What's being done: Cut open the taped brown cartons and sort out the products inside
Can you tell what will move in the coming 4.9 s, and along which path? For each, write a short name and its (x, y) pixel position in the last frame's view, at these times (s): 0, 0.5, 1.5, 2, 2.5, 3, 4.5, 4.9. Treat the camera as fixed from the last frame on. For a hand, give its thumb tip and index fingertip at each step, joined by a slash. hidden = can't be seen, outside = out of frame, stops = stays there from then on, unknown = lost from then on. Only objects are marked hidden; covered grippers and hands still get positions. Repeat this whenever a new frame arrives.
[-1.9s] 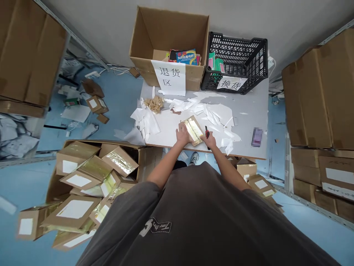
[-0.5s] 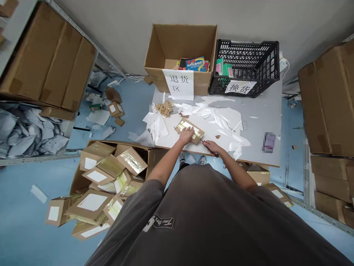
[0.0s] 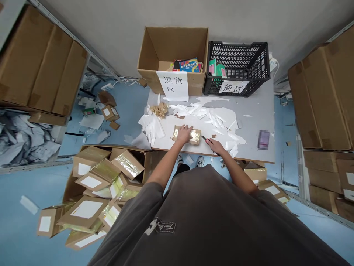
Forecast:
red and black utility knife: (209, 143) (206, 140) (219, 133) (202, 131) (198, 138) (202, 129) (208, 147) (204, 143)
left hand: (193, 139)/(193, 128) (192, 136)/(192, 127) (191, 139)/(191, 130) (183, 138)/(182, 131) (176, 142)/(184, 140) (191, 148)/(191, 136) (190, 140)/(192, 131) (191, 138)/(192, 131)
right hand: (207, 140)/(207, 144) (204, 141)/(204, 139) (215, 134)/(217, 133) (194, 132)/(200, 130) (189, 135)/(195, 135) (194, 129)/(201, 127) (205, 144)/(207, 149) (201, 144)/(204, 144)

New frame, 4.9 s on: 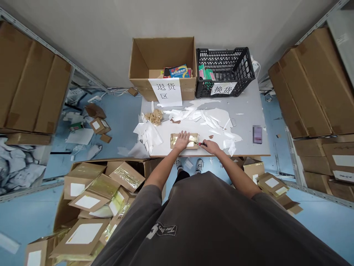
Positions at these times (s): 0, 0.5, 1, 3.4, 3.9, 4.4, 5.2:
small taped brown carton: (184, 141) (184, 140) (185, 141) (181, 132) (180, 132) (181, 132) (184, 132)
red and black utility knife: (204, 144) (203, 143) (204, 141) (198, 136) (190, 136) (180, 126) (193, 146)
left hand: (190, 140)/(190, 133) (190, 139)/(191, 134) (190, 140)/(191, 135) (186, 140)/(184, 136) (180, 138)/(175, 123) (182, 138)/(177, 125) (183, 138)/(178, 124)
right hand: (201, 145)/(203, 145) (201, 144)/(203, 143) (202, 142)/(204, 141) (193, 137)/(190, 132) (183, 133)/(185, 133) (175, 125)/(179, 124) (184, 140)/(187, 140)

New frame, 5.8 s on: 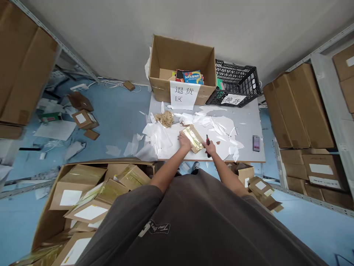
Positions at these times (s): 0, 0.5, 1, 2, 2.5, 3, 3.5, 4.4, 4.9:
small taped brown carton: (194, 139) (193, 137) (197, 142) (198, 145) stops
red and black utility knife: (208, 145) (209, 136) (216, 141) (216, 143) (216, 145) (218, 146) (217, 145) (220, 147) (216, 146)
left hand: (192, 147)/(184, 133) (195, 142)/(198, 138) (201, 149)/(202, 142) (204, 153)/(203, 143) (204, 154)/(204, 144) (205, 155)/(206, 146) (205, 154)/(206, 146) (204, 144)/(202, 135) (204, 143)/(201, 138)
right hand: (203, 141)/(207, 143) (204, 136)/(208, 135) (212, 139)/(214, 140) (214, 143)/(212, 144) (214, 144)/(213, 146) (218, 145)/(216, 147) (214, 146)/(212, 146) (220, 146)/(217, 148) (216, 147)/(214, 144)

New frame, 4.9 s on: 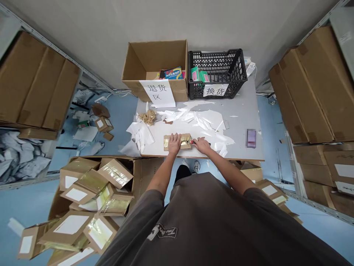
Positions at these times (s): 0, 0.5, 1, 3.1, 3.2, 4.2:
small taped brown carton: (178, 142) (178, 141) (184, 146) stops
red and black utility knife: (195, 143) (198, 143) (195, 137) (198, 140) (198, 141) (204, 149)
left hand: (182, 140)/(180, 134) (182, 140)/(180, 134) (182, 148)/(175, 143) (189, 154)/(188, 145) (189, 154)/(188, 145) (187, 148)/(185, 136)
right hand: (193, 143)/(194, 140) (194, 143)/(197, 141) (188, 136)/(193, 134) (194, 139)/(196, 140) (195, 141)/(197, 142) (201, 144)/(204, 150)

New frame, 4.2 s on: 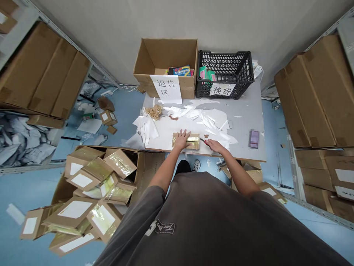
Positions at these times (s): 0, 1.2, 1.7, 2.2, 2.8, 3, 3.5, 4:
small taped brown carton: (186, 141) (186, 141) (186, 142) (170, 134) stops
left hand: (191, 144)/(190, 132) (190, 142)/(191, 136) (189, 142)/(190, 134) (165, 135)/(165, 132) (166, 140)/(168, 139) (167, 139)/(168, 143) (168, 144)/(171, 140) (170, 151)/(170, 145)

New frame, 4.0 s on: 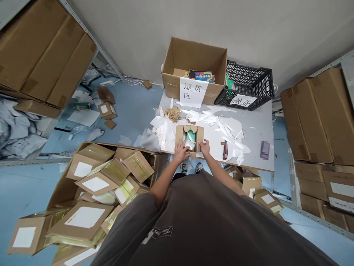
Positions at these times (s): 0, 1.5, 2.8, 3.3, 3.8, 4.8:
green and white product box: (190, 137) (192, 134) (219, 137) (221, 141) (216, 141) (218, 139)
left hand: (190, 155)/(190, 149) (194, 155)/(187, 139) (216, 146)/(221, 138) (215, 146)/(214, 139) (215, 147)/(208, 139) (214, 139)/(216, 134)
right hand: (200, 141)/(203, 140) (182, 141)/(186, 132) (217, 143)/(219, 130) (225, 134)/(220, 135) (217, 148)/(216, 137) (216, 146)/(216, 136)

